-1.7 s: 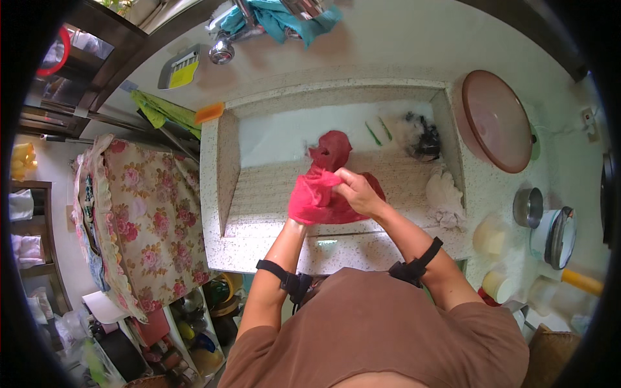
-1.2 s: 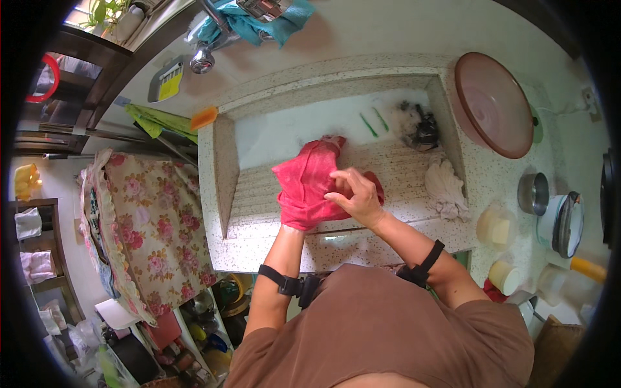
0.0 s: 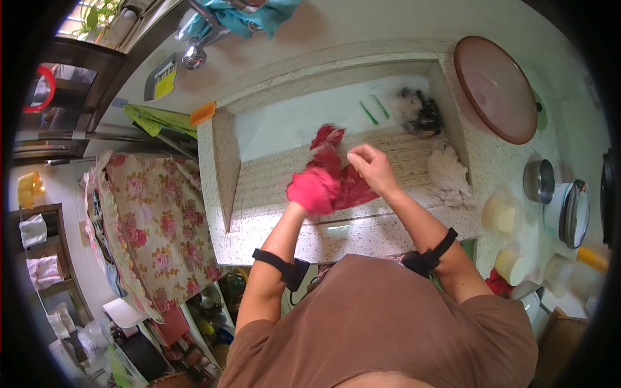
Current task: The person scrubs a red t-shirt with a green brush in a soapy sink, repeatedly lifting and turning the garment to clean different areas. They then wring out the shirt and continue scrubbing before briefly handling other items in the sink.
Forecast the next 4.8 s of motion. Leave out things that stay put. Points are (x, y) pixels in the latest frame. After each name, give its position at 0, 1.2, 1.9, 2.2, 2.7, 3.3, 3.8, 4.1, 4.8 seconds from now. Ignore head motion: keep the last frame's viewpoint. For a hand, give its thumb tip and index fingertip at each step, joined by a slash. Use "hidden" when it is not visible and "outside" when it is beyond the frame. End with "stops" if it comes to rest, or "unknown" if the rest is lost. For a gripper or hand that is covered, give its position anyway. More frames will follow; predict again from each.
red t-shirt: (328, 180) (329, 137) (309, 158) (331, 142) (351, 176) (359, 168) (360, 167) (357, 168) (350, 167)
left hand: (338, 197)/(334, 187) (284, 140)/(305, 131) (254, 205)/(256, 200) (332, 187)/(334, 179) (318, 215)/(320, 209) (347, 208)/(350, 202) (351, 191)/(347, 164) (349, 166)/(345, 169) (369, 200)/(364, 196)
right hand: (341, 163)/(341, 164) (362, 128)/(367, 114) (326, 130)/(328, 132) (366, 99)/(359, 101) (395, 155)/(395, 148) (408, 119)/(404, 115) (390, 197)/(392, 196) (385, 191)/(384, 188) (359, 142)/(352, 143)

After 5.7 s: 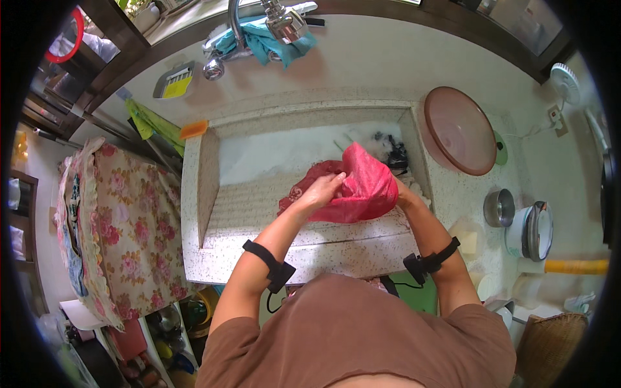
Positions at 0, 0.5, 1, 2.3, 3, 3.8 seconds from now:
red t-shirt: (351, 188) (334, 182) (311, 174) (297, 201) (285, 166) (267, 139)
left hand: (346, 175)/(345, 184) (295, 151)/(298, 154) (261, 145)/(266, 144) (281, 242)/(282, 239) (222, 121)/(225, 126) (196, 119)/(192, 115)
right hand: (364, 186)/(353, 170) (365, 173)/(358, 166) (326, 169)/(318, 150) (323, 197)/(319, 193) (324, 138)/(333, 138) (370, 65)/(364, 62)

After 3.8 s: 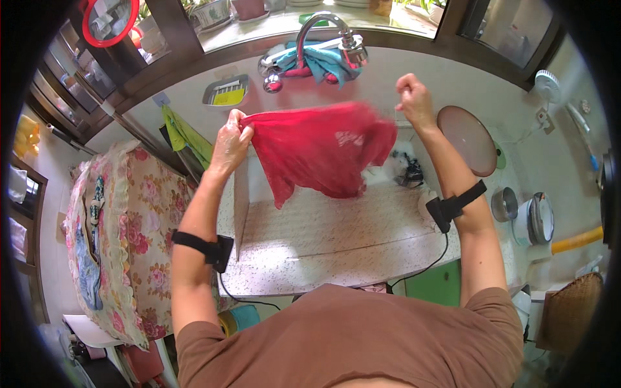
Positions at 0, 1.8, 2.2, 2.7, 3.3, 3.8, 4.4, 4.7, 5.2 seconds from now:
red t-shirt: (318, 150) (299, 212) (301, 206) (315, 210) (314, 207) (305, 211) (315, 202) (321, 207) (313, 208)
left hand: (251, 128)/(246, 124) (289, 229)/(290, 229) (301, 220)/(297, 224) (301, 234)/(297, 236) (305, 245)/(302, 228) (306, 240)/(296, 226) (306, 224)/(298, 210) (346, 229)/(339, 214) (308, 240)/(309, 233)
right hand: (402, 90)/(398, 87) (334, 186)/(337, 183) (341, 174)/(344, 178) (372, 218)/(370, 212) (373, 186)/(374, 188) (344, 206)/(348, 206) (363, 176)/(361, 179) (371, 202)/(369, 186) (363, 222)/(355, 217)

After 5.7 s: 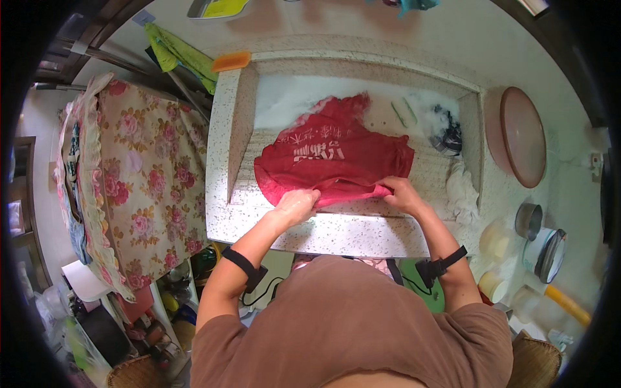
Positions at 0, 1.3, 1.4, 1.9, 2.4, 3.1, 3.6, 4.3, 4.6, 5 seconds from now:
red t-shirt: (332, 157) (412, 119) (427, 124) (472, 118) (435, 93) (347, 120) (337, 113) (340, 102) (338, 124) (335, 129)
left hand: (316, 209)/(313, 204) (285, 91)/(291, 92) (316, 107)/(320, 110) (433, 169)/(419, 132) (321, 45)/(335, 49) (293, 121)/(292, 120) (328, 137)/(339, 128) (320, 125)/(328, 118) (306, 172)/(310, 171) (329, 189)/(335, 179)
right hand: (385, 194)/(378, 182) (462, 77)/(454, 75) (464, 86)/(457, 82) (512, 72)/(507, 69) (545, 69)/(541, 58) (407, 121)/(403, 114) (367, 137)/(355, 127) (373, 130)/(367, 121) (400, 143)/(394, 132) (398, 112)/(411, 99)

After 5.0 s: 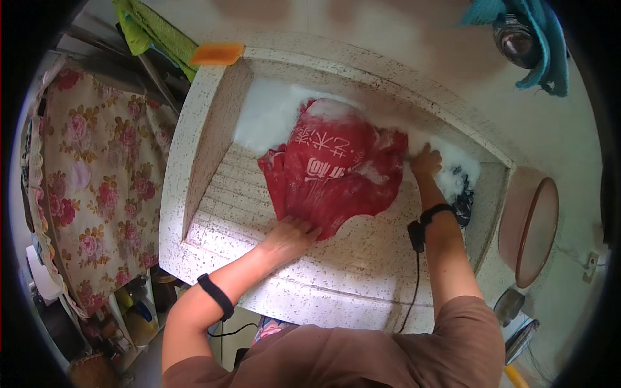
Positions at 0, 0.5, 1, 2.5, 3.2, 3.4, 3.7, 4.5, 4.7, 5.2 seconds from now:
red t-shirt: (332, 169) (322, 179) (320, 179) (316, 180) (318, 176) (315, 178) (317, 177) (310, 186) stops
green scrub brush: (423, 159) (356, 203) (312, 221) (365, 205) (297, 232) (360, 177) (337, 199) (350, 189) (282, 237) (346, 205)
left hand: (306, 243)/(316, 231) (292, 272)/(301, 249) (297, 278)/(304, 251) (303, 244)/(308, 233) (292, 284)/(297, 255) (293, 286)/(299, 254) (292, 283)/(297, 256) (273, 283)/(280, 260) (277, 289)/(281, 262) (275, 289)/(282, 263)
right hand: (409, 156)/(427, 144) (345, 212)/(352, 193) (328, 220)/(330, 209) (368, 209)/(374, 194) (336, 204)/(341, 194) (350, 184)/(355, 180) (338, 196)/(344, 188) (337, 195)/(345, 190) (333, 211)/(332, 204) (345, 203)/(351, 196)

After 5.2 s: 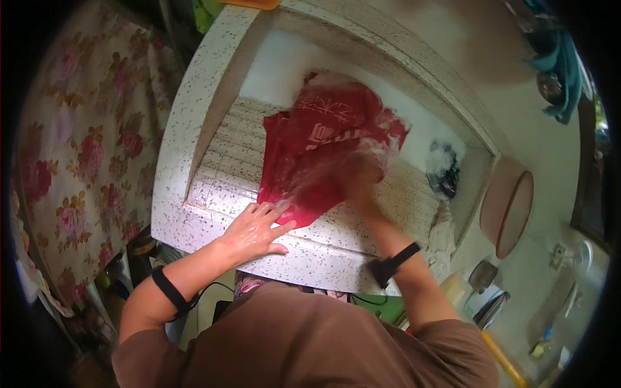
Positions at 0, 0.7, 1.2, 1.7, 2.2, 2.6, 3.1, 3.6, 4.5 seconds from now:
green scrub brush: (357, 167) (339, 162) (364, 142) (390, 140) (375, 175) (401, 156) (362, 155) (385, 187) (377, 130)
left hand: (286, 251)/(292, 223) (271, 201)/(268, 194) (269, 222)/(266, 215) (275, 207)/(279, 184) (358, 204)/(359, 194) (309, 239)/(293, 238) (307, 236)/(291, 236) (310, 237)/(295, 230) (295, 248)/(299, 243)
right hand: (346, 166)/(352, 160) (328, 153)/(329, 145) (333, 145)/(333, 142) (380, 141)/(380, 141) (360, 186)/(361, 175) (378, 158)/(382, 156) (348, 162)/(350, 156) (384, 188)/(381, 176) (353, 142)/(357, 129)

